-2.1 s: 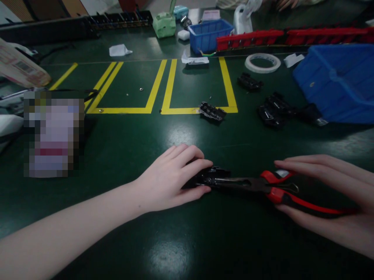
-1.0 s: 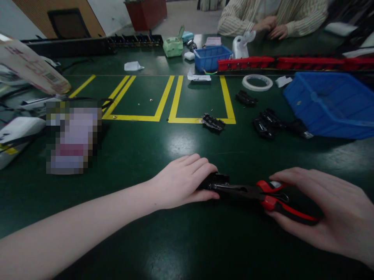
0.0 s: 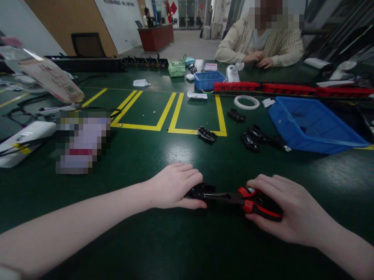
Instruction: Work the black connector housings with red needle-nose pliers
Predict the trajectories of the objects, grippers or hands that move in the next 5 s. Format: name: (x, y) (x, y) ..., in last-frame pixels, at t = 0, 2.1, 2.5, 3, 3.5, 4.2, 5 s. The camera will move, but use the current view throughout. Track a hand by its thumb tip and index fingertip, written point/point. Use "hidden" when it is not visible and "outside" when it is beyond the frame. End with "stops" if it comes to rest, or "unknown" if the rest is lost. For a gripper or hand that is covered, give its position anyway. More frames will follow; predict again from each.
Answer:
red-handled needle-nose pliers: (244, 201) (243, 198) (245, 198) (248, 193) (244, 192) (242, 198) (245, 199)
right hand: (251, 208)/(246, 188) (248, 203)/(241, 185) (252, 204)/(248, 186) (252, 198)/(249, 178) (248, 198)/(245, 173) (249, 206)/(242, 180) (251, 209)/(243, 186)

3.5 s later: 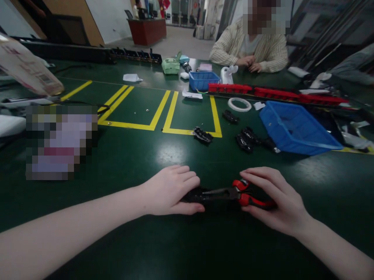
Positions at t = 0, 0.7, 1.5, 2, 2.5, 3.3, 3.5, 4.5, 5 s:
red-handled needle-nose pliers: (240, 194) (238, 200) (240, 201) (234, 205) (240, 198) (237, 200) (237, 198) (230, 192) (233, 189)
left hand: (204, 210)/(192, 195) (204, 214)/(191, 194) (204, 213)/(192, 194) (203, 214)/(193, 192) (203, 213)/(192, 193) (204, 213)/(193, 192) (204, 212)/(193, 193) (200, 203)/(191, 191) (202, 203)/(192, 191)
right hand: (243, 199)/(241, 175) (245, 207)/(239, 182) (247, 210)/(239, 187) (243, 212)/(236, 189) (246, 205)/(240, 181) (249, 201)/(238, 186) (251, 199)/(238, 185) (239, 198)/(233, 182) (242, 191)/(233, 179)

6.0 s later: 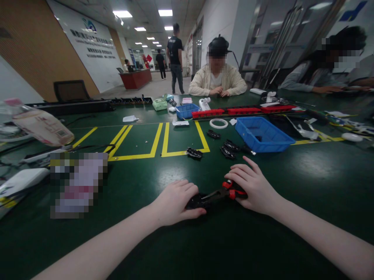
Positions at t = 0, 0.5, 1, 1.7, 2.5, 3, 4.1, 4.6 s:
right hand: (234, 191)/(225, 180) (234, 192)/(226, 184) (235, 192)/(228, 185) (236, 192)/(226, 184) (237, 193)/(227, 186) (236, 193)/(227, 186) (232, 203)/(222, 184) (232, 203)/(226, 187)

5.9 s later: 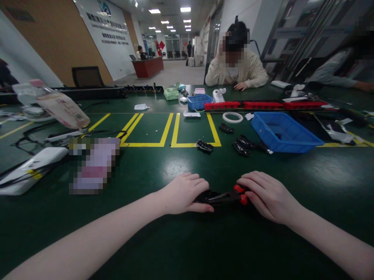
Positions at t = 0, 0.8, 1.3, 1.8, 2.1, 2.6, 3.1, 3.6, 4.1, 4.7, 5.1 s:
black connector housing: (205, 198) (206, 197) (206, 198) (206, 197) (206, 199) (205, 205) (205, 204) (205, 202) (204, 204) (206, 203) (206, 194)
left hand: (213, 213)/(203, 196) (214, 213)/(204, 195) (214, 214)/(205, 196) (214, 213)/(204, 196) (214, 217)/(206, 198) (212, 225)/(208, 203) (213, 217)/(208, 202) (213, 214)/(208, 202) (214, 220)/(207, 202) (213, 219)/(207, 201) (213, 209)/(206, 192)

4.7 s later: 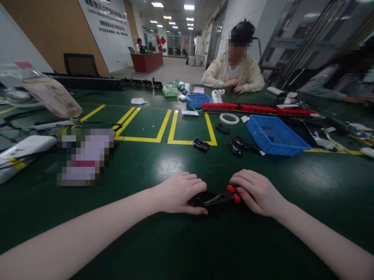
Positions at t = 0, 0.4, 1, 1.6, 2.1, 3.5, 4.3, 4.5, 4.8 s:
black connector housing: (199, 199) (200, 191) stops
left hand: (205, 215)/(201, 197) (206, 205)/(200, 189) stops
right hand: (238, 187)/(230, 185) (237, 184)/(231, 183) (239, 184)/(231, 181) (239, 183)/(232, 183) (243, 184)/(232, 177) (242, 185)/(234, 181) (242, 185)/(235, 181) (244, 185)/(238, 182) (242, 185)/(239, 183)

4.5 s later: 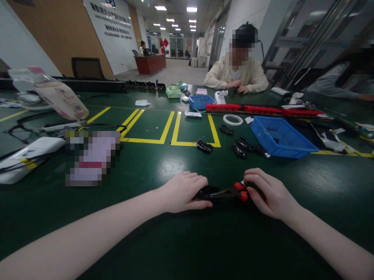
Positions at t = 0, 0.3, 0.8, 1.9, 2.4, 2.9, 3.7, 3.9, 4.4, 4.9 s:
right hand: (249, 188)/(243, 184) (247, 188)/(243, 186) (247, 189)/(242, 186) (249, 189)/(240, 184) (247, 189)/(237, 179) (246, 189)/(238, 183) (245, 187)/(238, 185) (246, 187)/(239, 185) (249, 187)/(241, 181) (248, 189)/(239, 185)

